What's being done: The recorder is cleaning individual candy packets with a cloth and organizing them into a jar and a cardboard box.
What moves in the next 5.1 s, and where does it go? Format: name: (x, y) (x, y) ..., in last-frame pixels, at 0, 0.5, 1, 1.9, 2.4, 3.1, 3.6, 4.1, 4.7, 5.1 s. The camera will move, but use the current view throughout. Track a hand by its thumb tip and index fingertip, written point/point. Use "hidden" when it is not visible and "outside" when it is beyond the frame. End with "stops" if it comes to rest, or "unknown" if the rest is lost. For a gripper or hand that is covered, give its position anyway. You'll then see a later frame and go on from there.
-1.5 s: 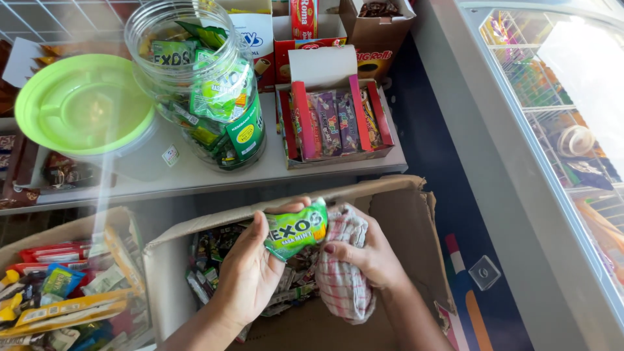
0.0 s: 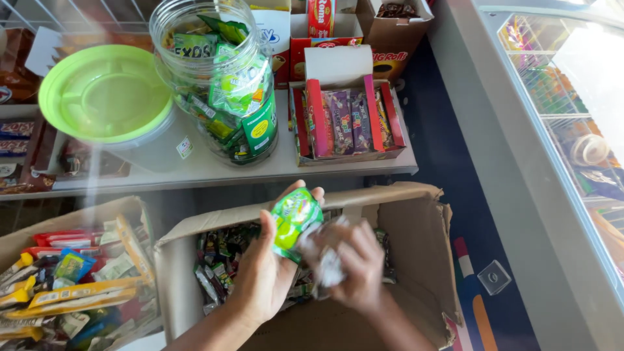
green Hexos candy packet: (295, 222) (320, 244) (306, 238) (312, 211) (295, 256) (311, 242) (151, 26) (205, 39) hidden hidden
white and red checked cloth: (325, 255) (352, 224) (351, 237) (359, 235) (333, 261) (336, 281) (277, 284) (280, 303) (262, 285) (370, 250)
left hand: (259, 211)/(297, 183) (297, 226)/(338, 216) (257, 218)/(308, 181) (295, 224)/(288, 184) (283, 250)/(304, 209) (293, 243)/(315, 187) (126, 33)/(124, 4) (202, 18)/(215, 11) (193, 3)/(194, 2) (192, 273)/(206, 222)
right hand: (310, 254)/(317, 237) (346, 220)/(356, 197) (350, 230)/(347, 208) (349, 225)/(361, 212) (322, 255)/(327, 229) (323, 262)/(329, 224) (294, 302)/(268, 266) (291, 321)/(269, 287) (283, 306)/(253, 276) (375, 264)/(358, 234)

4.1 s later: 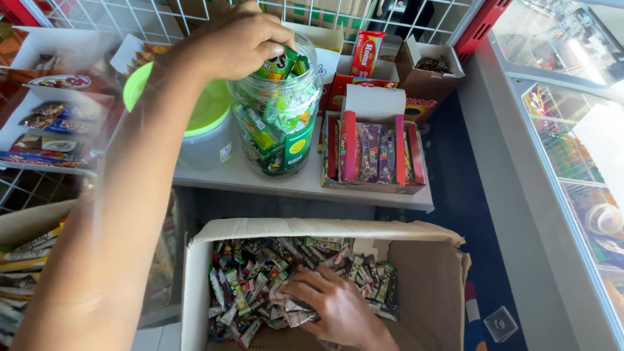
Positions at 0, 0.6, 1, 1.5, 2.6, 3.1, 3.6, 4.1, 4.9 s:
white and red checked cloth: (295, 307) (284, 285) (386, 273) (431, 274) (417, 251) (408, 267) (426, 256) (368, 330) (386, 311)
large cardboard box of small candy sticks: (327, 294) (327, 294) (331, 292) (311, 279) hidden hidden (307, 272) (332, 296) (309, 295)
curved pink and white paper label: (375, 238) (375, 238) (375, 238) (363, 237) (359, 228) (361, 249) (340, 246) (363, 259) (363, 259)
left hand: (280, 49)/(291, 44) (285, 38)/(285, 37) (226, 261)/(252, 215) (187, 294)/(212, 251) unknown
right hand: (303, 327)/(289, 289) (299, 309)/(279, 274) (388, 287)/(376, 256) (380, 251)/(375, 235) (379, 242)/(373, 231) (375, 254)/(378, 248) (364, 248)/(369, 247) (367, 326)/(361, 289) (329, 300)/(310, 275)

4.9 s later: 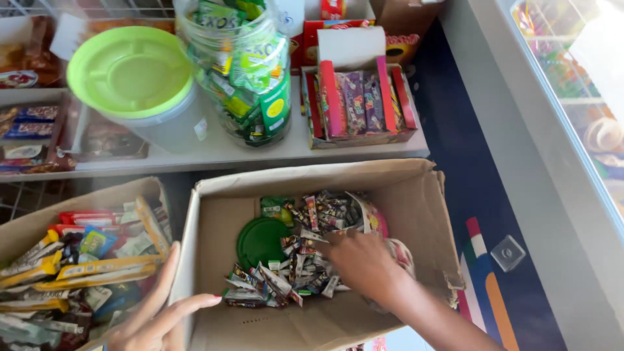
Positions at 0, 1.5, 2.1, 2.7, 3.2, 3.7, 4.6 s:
white and red checked cloth: (398, 258) (364, 224) (320, 233) (323, 235) (322, 235) (324, 237) (314, 235)
large cardboard box of small candy sticks: (317, 255) (299, 247) stops
dark green round lid: (263, 244) (317, 206) (280, 217) stops
left hand: (172, 308)/(206, 293) (254, 246)/(267, 229) (269, 219)/(278, 212) (265, 223)/(277, 214) (264, 226)/(278, 212) (259, 225)/(271, 215) (258, 226)/(273, 214)
right hand: (339, 257)/(316, 237) (312, 247)/(314, 240) (263, 243)/(261, 231) (269, 244)/(270, 236) (266, 246)/(266, 234) (284, 255)/(281, 248) (269, 234)/(273, 228)

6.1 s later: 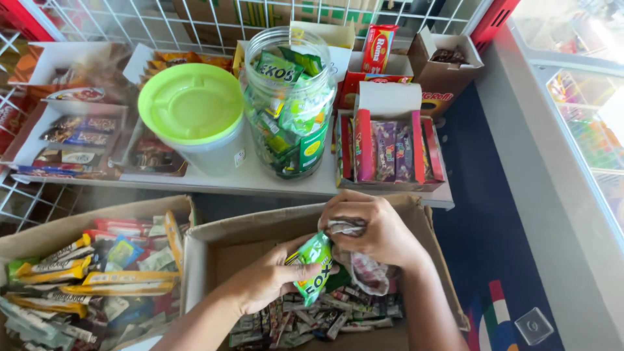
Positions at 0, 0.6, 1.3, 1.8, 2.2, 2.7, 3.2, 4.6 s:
white and red checked cloth: (361, 258) (287, 249) (298, 230) (361, 232) (333, 238) (326, 225) (335, 221) (354, 213)
green Hexos candy packet: (311, 266) (289, 212) (282, 220) (282, 217) (295, 234) (296, 232) (307, 230) (300, 220)
left hand: (308, 254)/(324, 242) (278, 239)/(297, 202) (247, 235)/(292, 201) (280, 222)/(286, 216) (304, 236)/(309, 235) (294, 235)/(306, 211) (278, 237)/(308, 217) (287, 214)/(304, 198)
right hand: (335, 246)/(322, 227) (284, 265)/(289, 238) (300, 245)/(298, 213) (352, 232)/(345, 213) (325, 227)/(329, 210) (325, 227)/(323, 197) (333, 231)/(332, 196) (348, 222)/(347, 192)

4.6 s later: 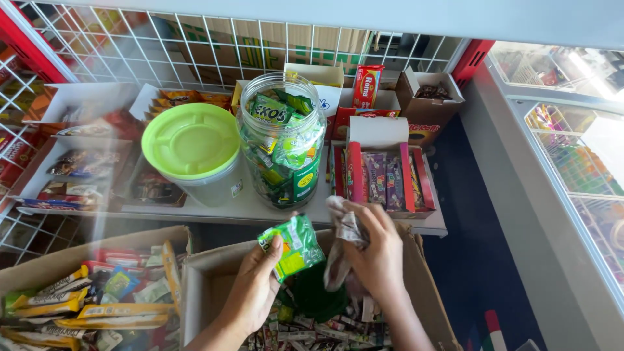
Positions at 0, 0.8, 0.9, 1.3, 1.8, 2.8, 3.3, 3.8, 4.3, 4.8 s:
white and red checked cloth: (343, 239) (317, 256) (309, 259) (323, 254) (308, 250) (341, 274) (296, 297) (293, 278) (306, 267) (334, 259)
green Hexos candy packet: (292, 247) (291, 260) (285, 259) (278, 242) (282, 248) (296, 254) (285, 250) (284, 257) (279, 264) (304, 234)
left hand: (279, 242)/(296, 225) (272, 258)/(292, 227) (270, 257)/(288, 226) (237, 244)/(258, 211) (253, 246)/(274, 213) (264, 246)/(295, 223) (249, 238)/(294, 221) (250, 248)/(292, 224) (249, 248)/(294, 228) (273, 262)/(279, 226)
right hand: (338, 248)/(336, 218) (316, 268)/(314, 235) (309, 277)/(308, 243) (330, 245)/(330, 220) (312, 262)/(309, 227) (324, 246)/(323, 233) (289, 301)/(275, 273) (298, 283)/(296, 259) (310, 271)/(309, 246) (313, 267)/(322, 251)

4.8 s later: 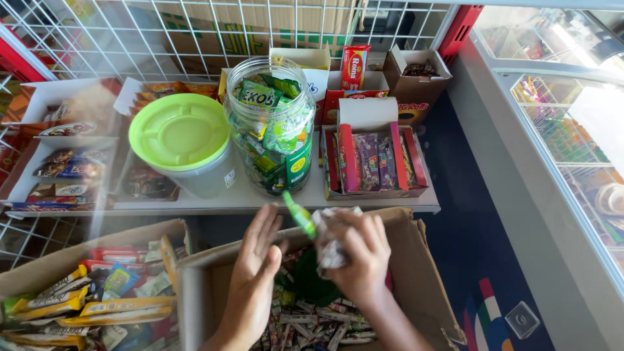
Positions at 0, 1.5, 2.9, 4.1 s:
white and red checked cloth: (331, 239) (290, 287) (360, 311) (390, 318)
green Hexos candy packet: (300, 215) (288, 240) (256, 71) hidden
left hand: (270, 245)/(274, 209) (258, 240)/(292, 234) (257, 60)/(269, 49) (320, 245)/(332, 238)
right hand: (311, 247)/(319, 231) (303, 291)/(283, 262) (303, 316)/(308, 313) (340, 307)/(332, 301)

